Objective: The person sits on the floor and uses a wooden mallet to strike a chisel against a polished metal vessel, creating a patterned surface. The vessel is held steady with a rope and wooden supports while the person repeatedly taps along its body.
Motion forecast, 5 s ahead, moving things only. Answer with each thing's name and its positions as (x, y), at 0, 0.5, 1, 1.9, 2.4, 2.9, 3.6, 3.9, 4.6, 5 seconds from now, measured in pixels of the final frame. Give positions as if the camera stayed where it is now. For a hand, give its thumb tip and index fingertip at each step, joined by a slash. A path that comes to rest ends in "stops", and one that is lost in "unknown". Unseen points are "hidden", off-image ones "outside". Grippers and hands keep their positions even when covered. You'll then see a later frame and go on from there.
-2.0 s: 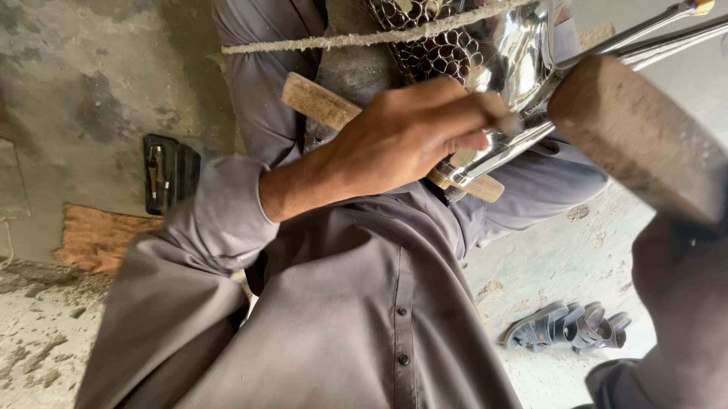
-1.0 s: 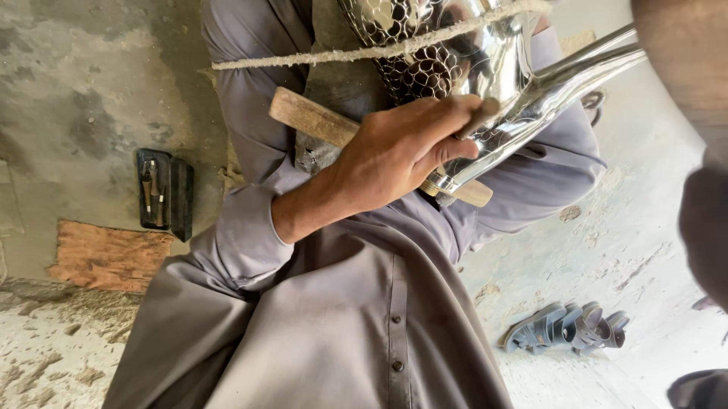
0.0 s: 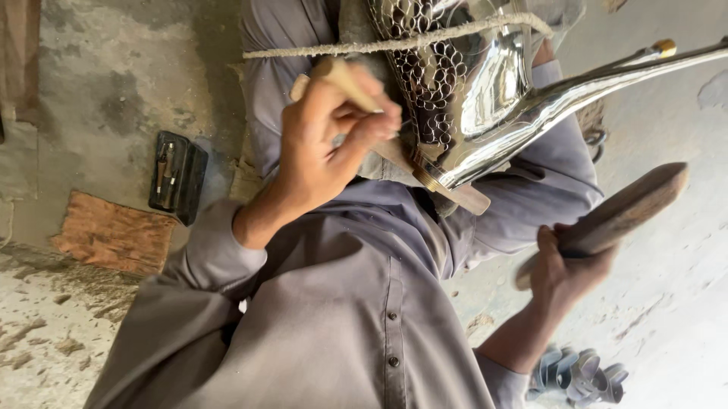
wooden mallet: (614, 218) (561, 203) (556, 205) (550, 210) (551, 211) (553, 214) (552, 218) stops
small wooden-handled chisel: (357, 93) (362, 126) (385, 141) (382, 133) (56, 12) (26, 11) (47, 47) stops
small wooden-handled chisel: (162, 173) (162, 173) (162, 173) (162, 173) (162, 173) (162, 173) (162, 173) (162, 173) (142, 179) (264, 107)
left hand: (392, 125)/(383, 104) (365, 163)/(363, 150) (387, 190)/(389, 181) (376, 160)/(380, 157) outside outside (159, 181)/(148, 175) (148, 163)/(140, 155) (136, 157)/(117, 143) (267, 113)/(246, 86)
right hand: (548, 230)/(588, 219) (523, 202)/(545, 199) (517, 202)/(542, 197) (513, 207)/(534, 202) (516, 204)/(537, 201) (516, 212)/(542, 205) (518, 213)/(546, 208) (516, 216)/(538, 207) (517, 214)/(534, 211) (516, 218)/(532, 216)

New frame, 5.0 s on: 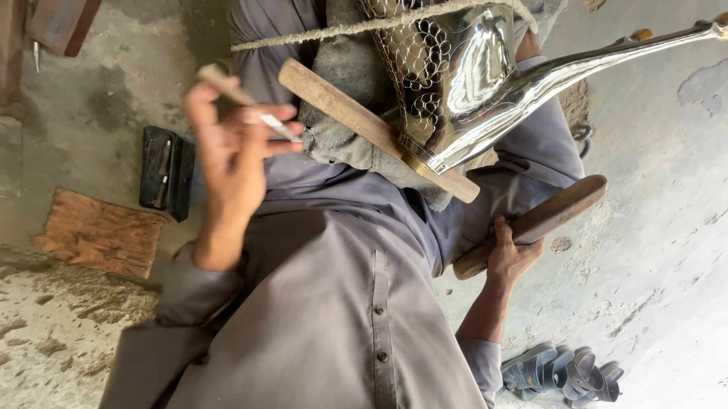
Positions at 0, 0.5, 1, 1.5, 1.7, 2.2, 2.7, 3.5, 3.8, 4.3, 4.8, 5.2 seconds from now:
wooden mallet: (540, 222) (571, 201) (555, 172) (666, 220) (692, 181) (693, 106) (568, 68) (525, 50) (613, 60) outside (704, 167) (680, 187)
small wooden-handled chisel: (248, 103) (426, 76) (511, 131) (514, 147) (513, 132) (483, 109) (428, 102) (437, 108) (473, 91) (492, 104) (523, 127) (527, 139)
left hand: (251, 110)/(230, 84) (441, 109)/(432, 81) (492, 124)/(544, 106) (494, 125)/(529, 122) (488, 117)/(520, 109) (478, 122)/(487, 90) (450, 115)/(438, 92) (455, 125)/(441, 104) (482, 118)/(473, 93) (488, 130)/(494, 92) (495, 127)/(517, 108) (497, 127)/(525, 117)
right hand: (502, 219)/(517, 217) (514, 224)/(558, 209) (540, 212)/(579, 188) (588, 206)/(636, 199) (651, 200)/(677, 161) (689, 201)/(689, 196) (667, 114)/(655, 81) (662, 71)/(631, 21) (708, 132)/(698, 110) (698, 183)/(704, 188) (664, 194)/(673, 180) (613, 200)/(652, 180)

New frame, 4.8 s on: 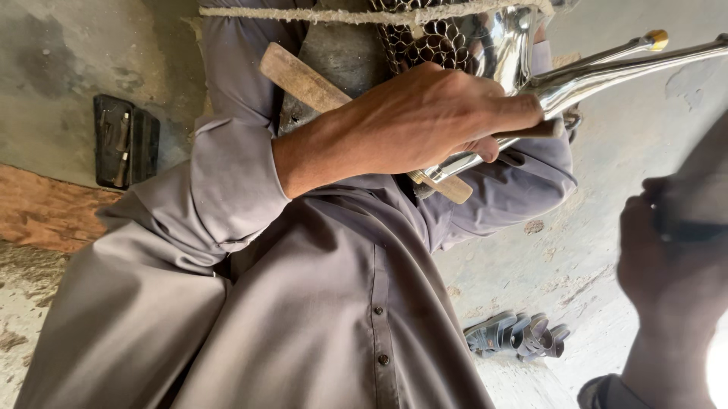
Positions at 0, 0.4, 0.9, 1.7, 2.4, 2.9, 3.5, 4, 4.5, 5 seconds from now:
wooden mallet: (696, 187) (670, 207) (608, 203) (584, 234) (544, 183) (611, 173) (686, 196) (724, 176) outside outside
small wooden-handled chisel: (526, 132) (528, 146) (526, 164) (461, 7) (536, 126) (531, 128) (538, 86) (532, 85) (503, 72) (486, 61)
left hand: (497, 131)/(523, 114) (500, 132)/(531, 125) (498, 134)/(531, 136) (457, 68)/(452, 23) (517, 95)/(543, 96) (507, 98)/(528, 98) (503, 59)/(546, 64) (498, 62)/(540, 65) (470, 72)/(499, 61) (474, 88)/(492, 49)
right hand: (651, 208)/(664, 197) (602, 211)/(644, 196) (577, 242)/(617, 223) (513, 238)/(544, 233) (516, 226)/(572, 194) (546, 208)/(629, 203) (646, 195)/outside (677, 194)/(717, 156) (702, 160)/(712, 135) outside

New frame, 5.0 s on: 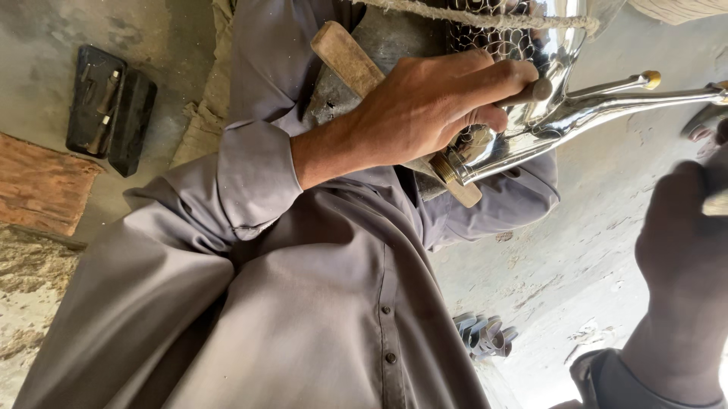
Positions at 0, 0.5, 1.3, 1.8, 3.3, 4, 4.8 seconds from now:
wooden mallet: (717, 182) outside (606, 39) (585, 12) (627, 142) (586, 184) (661, 199)
small wooden-handled chisel: (521, 97) (486, 93) (468, 84) (452, 93) (405, 78) (558, 124) (562, 146)
left hand: (502, 117)/(533, 89) (493, 123)/(497, 87) (484, 111)/(478, 78) (468, 112)/(461, 80) (438, 92)/(420, 88) (536, 134)/(566, 115) (534, 127)/(580, 127)
right hand: (698, 189)/(695, 197) (690, 167)/(695, 161) (717, 138)/(714, 123) (726, 84)/(706, 35) (702, 206)/(710, 166) (601, 235)/(626, 207) (639, 218)/(683, 193)

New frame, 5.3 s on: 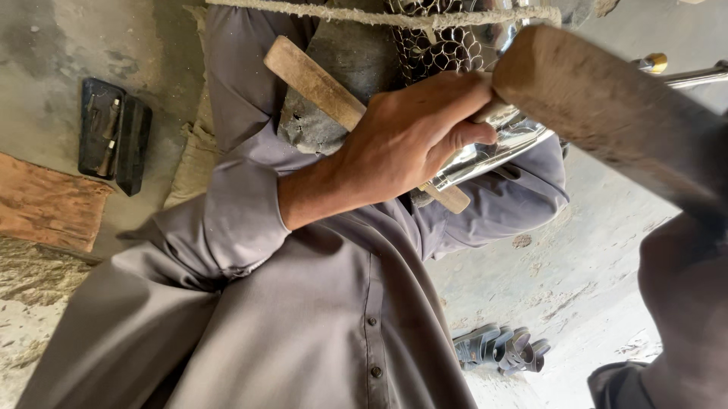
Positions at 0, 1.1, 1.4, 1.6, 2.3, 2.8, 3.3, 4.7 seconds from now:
wooden mallet: (614, 119) (549, 171) (573, 140) (614, 106) (654, 135) (630, 199) (674, 175) (489, 213)
small wooden-handled chisel: (485, 111) hidden hidden (474, 104) (534, 112) (545, 130) (533, 113) (379, 114)
left hand: (491, 132)/(496, 96) (451, 150)/(442, 123) (467, 132)/(464, 98) (487, 132)/(484, 96) (511, 126)/(526, 101) (520, 125)/(542, 105) (502, 128)/(531, 107) (388, 122)/(374, 106)
right hand: (690, 234)/(698, 236) (676, 195)/(689, 139) (717, 210)/outside (716, 215)/outside (704, 216)/(719, 166) (667, 268)/(689, 224) (675, 256)/(693, 211) (467, 217)/(497, 206)

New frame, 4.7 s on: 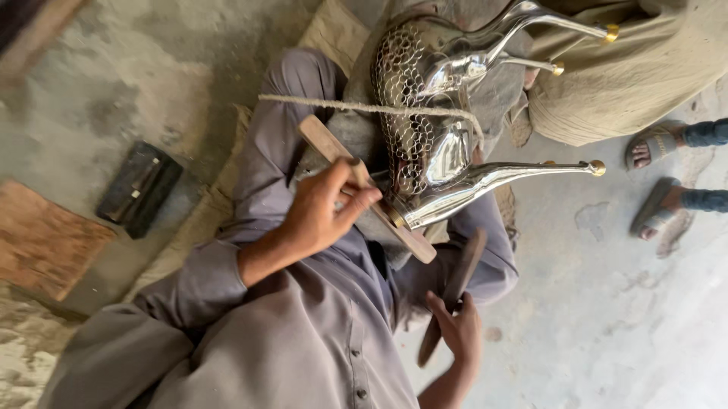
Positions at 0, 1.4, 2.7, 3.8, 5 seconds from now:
wooden mallet: (453, 295) (378, 277) (356, 251) (550, 175) (526, 229)
small wooden-handled chisel: (366, 185) (341, 194) (345, 163) (423, 143) (466, 174)
left hand: (372, 191)/(363, 180) (356, 206)/(346, 196) (364, 178)/(354, 167) (442, 160)/(428, 151) (450, 182)/(471, 169)
right hand: (434, 297)/(459, 291) (514, 295)/(514, 281) (355, 249)/(380, 235) (540, 221)/(581, 188) (532, 251)/(555, 227)

